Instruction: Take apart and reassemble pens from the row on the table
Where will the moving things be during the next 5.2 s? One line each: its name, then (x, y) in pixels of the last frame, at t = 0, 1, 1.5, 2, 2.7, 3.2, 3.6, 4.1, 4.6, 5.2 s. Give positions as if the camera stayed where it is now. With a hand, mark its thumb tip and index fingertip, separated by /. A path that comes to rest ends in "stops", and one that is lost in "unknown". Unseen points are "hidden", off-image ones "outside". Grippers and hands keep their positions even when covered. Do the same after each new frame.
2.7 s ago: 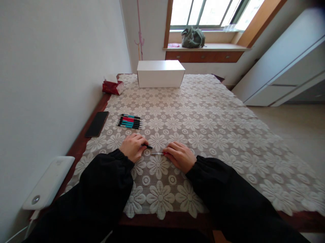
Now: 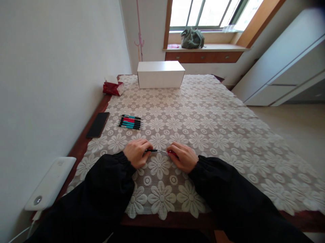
black pen grip section: (152, 151) (153, 150) (157, 154) stops
left hand: (149, 152)/(151, 151) (149, 151)/(152, 151) (156, 156)/(157, 154) (158, 157)/(159, 155) stops

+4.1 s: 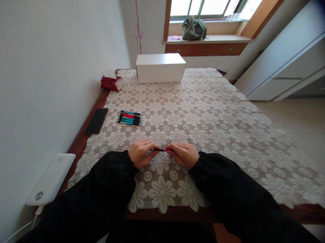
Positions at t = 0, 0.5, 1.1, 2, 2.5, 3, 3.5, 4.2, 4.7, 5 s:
red pen barrel: (168, 150) (168, 151) (169, 150) (166, 149) (166, 149) (165, 150) (163, 141) (166, 145) (165, 143) (168, 147)
black pen grip section: (159, 150) (158, 151) (159, 149) (158, 149) (158, 149) (158, 150) (153, 142) (155, 144) (155, 143) (157, 147)
left hand: (158, 152)/(159, 151) (159, 152)/(160, 152) (159, 152)/(158, 150) (161, 153)/(156, 147) (160, 152)/(155, 151) (157, 149)/(154, 153) (151, 140)/(151, 147) (155, 145)/(154, 143) (154, 145)/(153, 141) (157, 150)/(156, 146)
right hand: (167, 151)/(165, 151) (166, 154)/(165, 151) (166, 153)/(165, 146) (168, 150)/(167, 151) (168, 151)/(167, 151) (167, 152)/(166, 152) (175, 142)/(174, 141) (175, 144)/(174, 147) (184, 140)/(171, 141) (189, 148)/(177, 152)

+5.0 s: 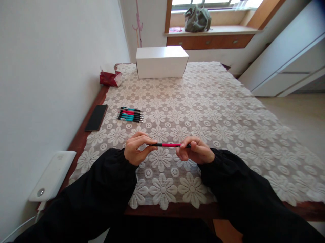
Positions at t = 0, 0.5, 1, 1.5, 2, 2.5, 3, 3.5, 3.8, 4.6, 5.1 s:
red pen barrel: (170, 145) (166, 141) (188, 123) (192, 121) (192, 123) stops
black pen grip section: (158, 145) (155, 142) (177, 123) (184, 119) stops
teal pen barrel: (128, 120) (128, 120) (128, 120) (129, 121) (134, 128) (161, 146) (164, 148) (163, 148) (162, 149) (166, 145) (165, 148)
black pen grip section: (137, 122) (137, 122) (137, 122) (136, 122) (141, 126) (150, 143) (155, 147) (156, 148) (156, 147) (156, 146) (158, 148)
left hand: (158, 148)/(157, 144) (151, 139)/(150, 150) (146, 132)/(146, 130) (130, 127)/(132, 119) (134, 130)/(137, 128) (163, 150)/(156, 144) (159, 150)/(158, 148) (157, 149)/(158, 149) (157, 148)/(155, 152) (159, 149)/(158, 144) (158, 146)/(156, 150)
right hand: (191, 146)/(179, 150) (177, 142)/(173, 140) (196, 125)/(192, 122) (195, 128)/(193, 120) (198, 126)/(195, 125) (165, 152)/(161, 143) (167, 148)/(169, 151) (165, 149)/(167, 152) (165, 150)/(166, 152) (167, 147)/(166, 145) (165, 150)/(166, 149)

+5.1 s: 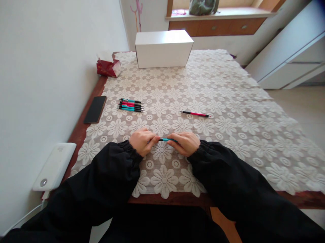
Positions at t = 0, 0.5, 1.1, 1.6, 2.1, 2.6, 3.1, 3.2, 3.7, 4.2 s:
teal pen barrel: (167, 140) (168, 139) (170, 136) (178, 131) (177, 124) stops
black pen grip section: (160, 140) (159, 139) (159, 137) (156, 136) (158, 137) (159, 137) (156, 137) (157, 137) (157, 136) (154, 134)
left hand: (160, 138)/(157, 142) (162, 141)/(160, 139) (158, 138)/(161, 137) (155, 136)/(157, 137) (157, 138)/(160, 138) (158, 138)/(161, 137) (157, 138)/(160, 138) (157, 139)/(160, 137) (158, 138)/(160, 137) (154, 136)/(156, 133)
right hand: (167, 141)/(167, 141) (168, 140)/(165, 138) (170, 138)/(168, 137) (178, 131)/(175, 131) (184, 126)/(179, 127) (173, 136)/(167, 137) (175, 135)/(170, 136) (175, 135)/(170, 136) (174, 137)/(165, 136) (175, 137)/(166, 136)

